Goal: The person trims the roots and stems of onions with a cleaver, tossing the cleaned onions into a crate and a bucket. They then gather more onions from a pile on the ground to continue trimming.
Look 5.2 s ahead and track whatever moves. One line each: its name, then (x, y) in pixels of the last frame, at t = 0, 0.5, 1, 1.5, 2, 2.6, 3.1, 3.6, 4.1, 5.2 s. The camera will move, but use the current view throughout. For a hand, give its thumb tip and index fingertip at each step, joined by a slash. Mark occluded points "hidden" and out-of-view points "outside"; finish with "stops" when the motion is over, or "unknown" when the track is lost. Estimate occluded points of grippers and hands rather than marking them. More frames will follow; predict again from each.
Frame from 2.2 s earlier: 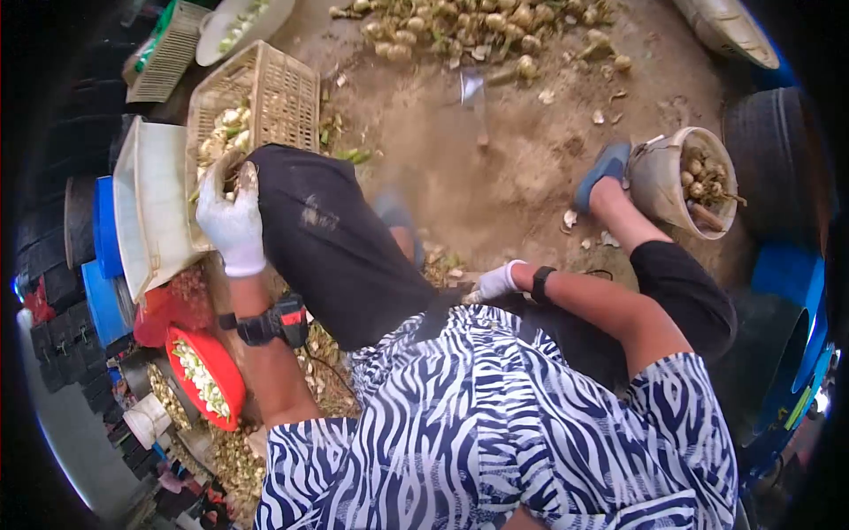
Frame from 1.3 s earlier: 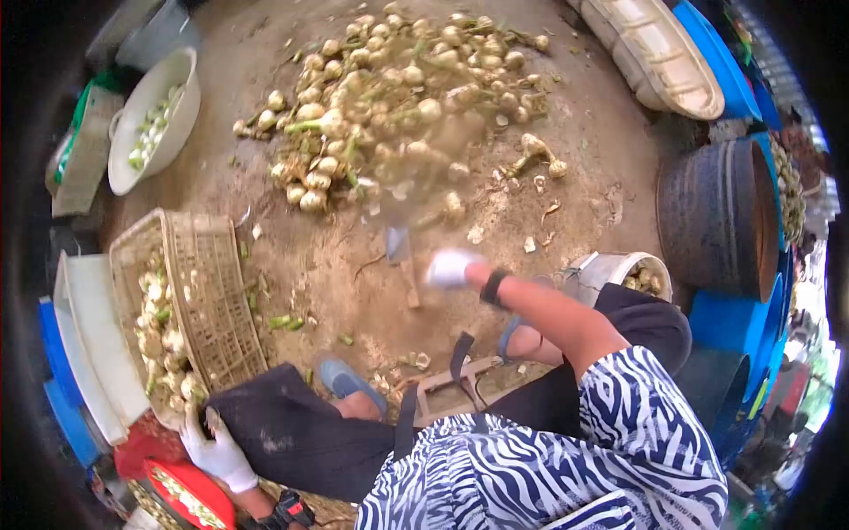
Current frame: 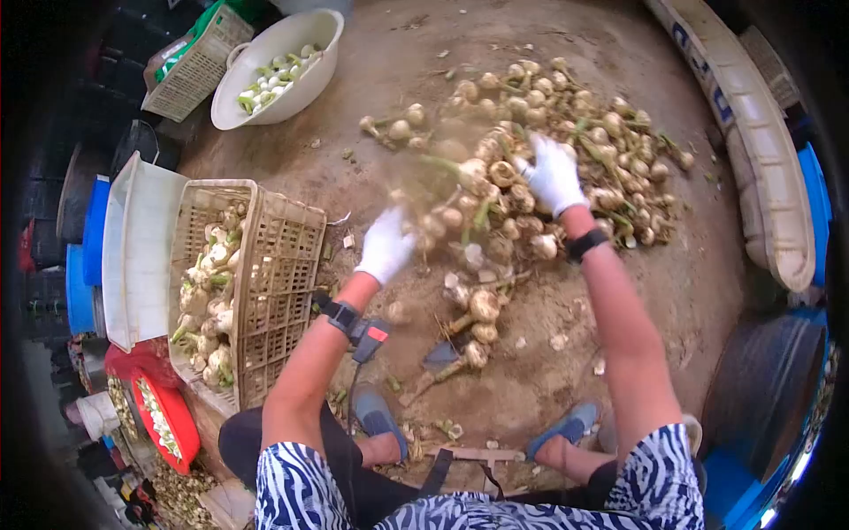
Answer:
cleaver with wooden handle: (442, 356) (442, 356) hidden hidden hidden hidden hidden (495, 381) (608, 368) (437, 457)
bunch of onions with stalks: (478, 185) (470, 193) (465, 289) (449, 309) (421, 335) (380, 341) (380, 341) (380, 341) (380, 341) hidden
onion with green stalk: hidden hidden hidden hidden hidden hidden hidden hidden (411, 287) (454, 444)
left hand: (416, 227)/(407, 207) (445, 192)/(434, 165) (443, 298)/(435, 274) (386, 260)/(373, 244) (397, 309)/(400, 292) (394, 380)/(397, 375) (425, 407)/(417, 397) (435, 416)/(428, 411) (426, 300)/(416, 297) (461, 455)/(457, 427)
right hand: (515, 160)/(530, 131) (484, 159)/(500, 141) (472, 308)/(486, 268) (479, 322)/(502, 290) (447, 385)/(448, 371) (495, 362)/(502, 358) (484, 387)/(490, 382) (476, 426)/(474, 413) (561, 422)/(570, 406) (494, 479)/(493, 474)

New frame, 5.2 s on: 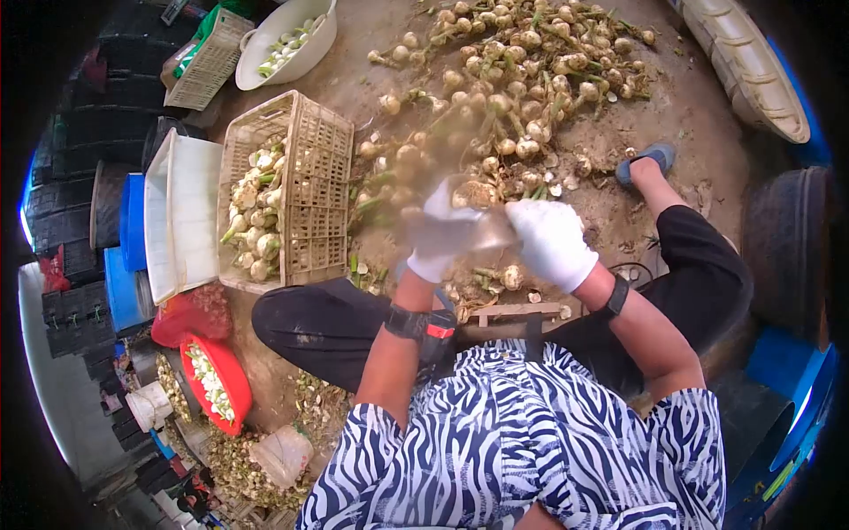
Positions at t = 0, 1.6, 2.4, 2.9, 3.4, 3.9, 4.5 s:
cleaver with wooden handle: (464, 233) (604, 116) (549, 185) (492, 231) (555, 178) (512, 199) (552, 156)
onion with green stalk: hidden hidden (530, 177) (500, 200) (487, 225) (427, 196) hidden
left hand: (482, 210)/(471, 177) (449, 200)/(450, 192) (542, 195)/(535, 168) (508, 217)/(499, 175) (505, 238)/(480, 199) (428, 192)/(427, 170) (408, 161)/(414, 151)
right hand: (520, 233)/(517, 223) (584, 170)/(582, 165) (559, 211)/(560, 190) (550, 241)/(546, 229) (566, 197)/(564, 187) (534, 227)/(531, 216) (546, 197)/(546, 193)

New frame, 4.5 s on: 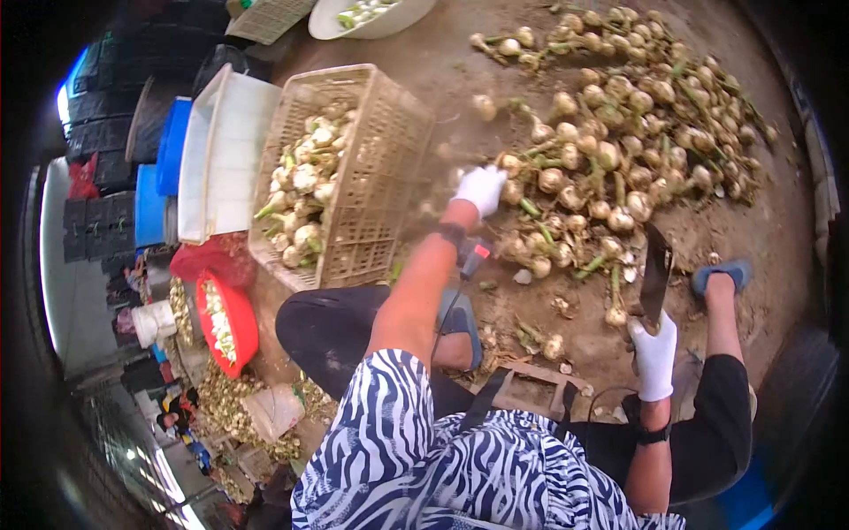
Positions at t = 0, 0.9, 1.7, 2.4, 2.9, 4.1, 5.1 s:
cleaver with wooden handle: (654, 276) (562, 354) (640, 289) (667, 267) (642, 258) (584, 319) (665, 272)
onion with green stalk: (505, 166) (590, 312) (540, 319) hidden hidden hidden hidden
onion with green stalk: hidden hidden hidden hidden (542, 247) (563, 343) hidden
left hand: (492, 190)/(501, 179) (590, 329)/(597, 290) (556, 333)/(557, 302) (526, 227)/(518, 219) (563, 274)/(560, 250) (577, 364)/(580, 324) (492, 258)/(493, 258)
right hand: (629, 318)/(631, 311) (610, 373)/(613, 367) (637, 315)/(644, 304) (639, 320)/(639, 304) (631, 313)/(637, 297) (623, 344)/(623, 328) (638, 318)/(641, 304)

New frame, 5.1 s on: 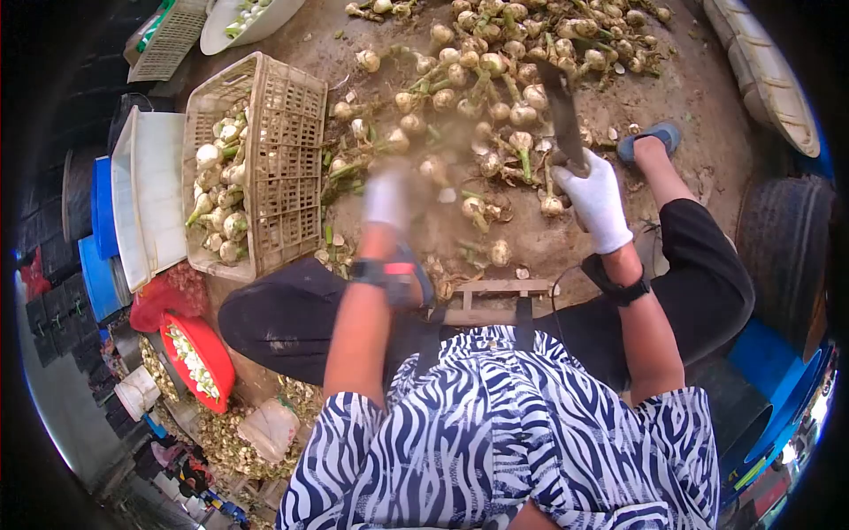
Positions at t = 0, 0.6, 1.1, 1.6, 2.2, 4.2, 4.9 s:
cleaver with wooden handle: (562, 119) (481, 191) (516, 171) (556, 157) (526, 148) (489, 187) (514, 145)
onion with green stalk: hidden (485, 168) (474, 201) (448, 174) (221, 176) hidden hidden
onion with green stalk: hidden hidden hidden hidden (430, 171) (391, 154) hidden
left hand: (403, 181)/(405, 183) (488, 198)/(490, 169) (493, 222)/(483, 186) (463, 183)/(451, 149) (290, 154)/(321, 137) (373, 149)/(388, 134) (417, 184)/(415, 176)
right hand: (554, 171)/(553, 160) (540, 213)/(532, 195) (555, 191)/(555, 182) (559, 178)/(558, 163) (533, 192)/(531, 181) (508, 222)/(508, 211) (519, 190)/(521, 174)

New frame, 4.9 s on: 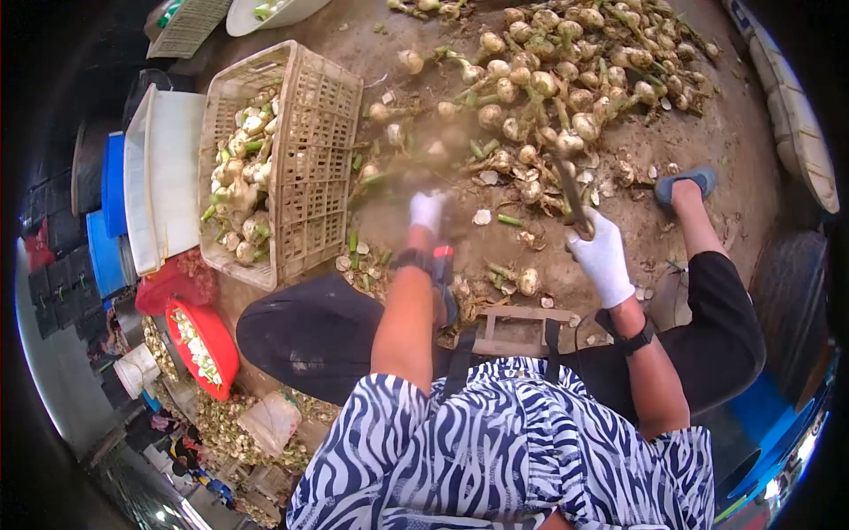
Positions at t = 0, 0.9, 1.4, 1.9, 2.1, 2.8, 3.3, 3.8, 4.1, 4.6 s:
cleaver with wooden handle: (568, 185) (590, 185) (528, 241) (512, 266) (527, 251) (559, 215) (631, 167) (518, 265) (525, 256) (567, 219)
onion with green stalk: (431, 189) (533, 255) (521, 228) (526, 224) (539, 233) (437, 214) hidden hidden hidden hidden
onion with green stalk: (528, 281) (528, 281) (528, 281) (528, 281) (528, 281) (528, 281) (527, 267) (547, 232) (533, 244) (531, 265)
left hand: (452, 200)/(450, 190) (549, 272)/(540, 226) (532, 256)/(528, 219) (518, 248)/(517, 205) (538, 260)/(536, 222) (430, 208)/(426, 186) (529, 284)/(528, 271) (547, 251)/(547, 210) (542, 269)/(531, 221) (546, 280)/(537, 229)
right hand: (568, 234)/(570, 216) (616, 225)/(612, 208) (588, 260)/(581, 238) (579, 280)/(573, 260) (577, 262)/(579, 248) (585, 243)/(575, 228) (616, 223)/(618, 206) (580, 280)/(577, 269) (583, 261)/(579, 250) (600, 247)/(595, 232)

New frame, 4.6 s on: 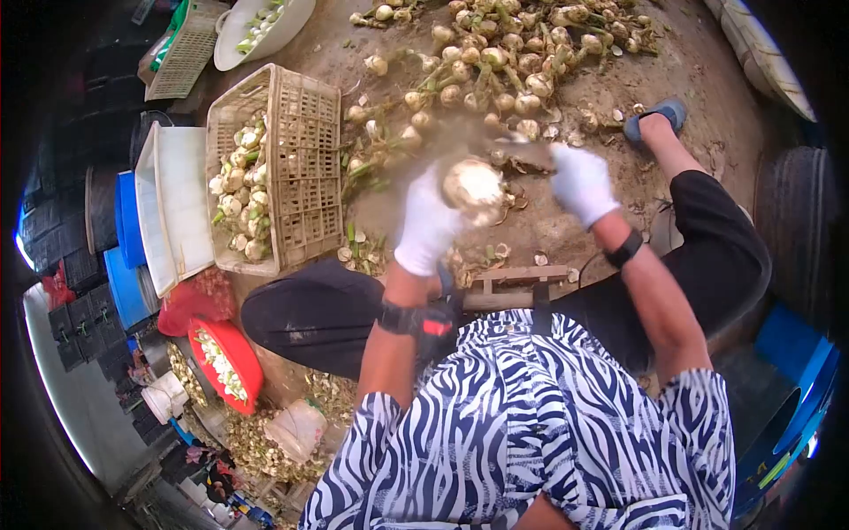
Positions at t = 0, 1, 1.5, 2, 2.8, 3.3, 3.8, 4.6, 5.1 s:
cleaver with wooden handle: (517, 154) (505, 145) (521, 121) (501, 141) (541, 136) (537, 117) (524, 174) (532, 131) (474, 181)
onion with green stalk: (472, 185) (437, 179) hidden hidden hidden hidden hidden hidden hidden
onion with green stalk: hidden hidden (399, 137) (439, 133) (490, 190) (446, 165) (361, 163) hidden hidden
onion with green stalk: hidden hidden hidden hidden hidden hidden hidden (393, 169) (486, 146)
left hand: (495, 200)/(474, 155) (444, 175)/(441, 151) (396, 141)/(393, 137) (452, 156)/(442, 119) (507, 206)/(492, 152) (445, 166)/(453, 147) (340, 162)/(335, 149) (409, 173)/(404, 168) (500, 167)/(479, 120)
right hand: (557, 174)/(548, 160) (522, 171)/(516, 160) (537, 166)/(532, 161) (533, 166)/(528, 148) (563, 157)/(557, 148) (551, 154)/(546, 138) (553, 191)/(551, 184) (539, 168)/(538, 157) (538, 189)/(529, 176)

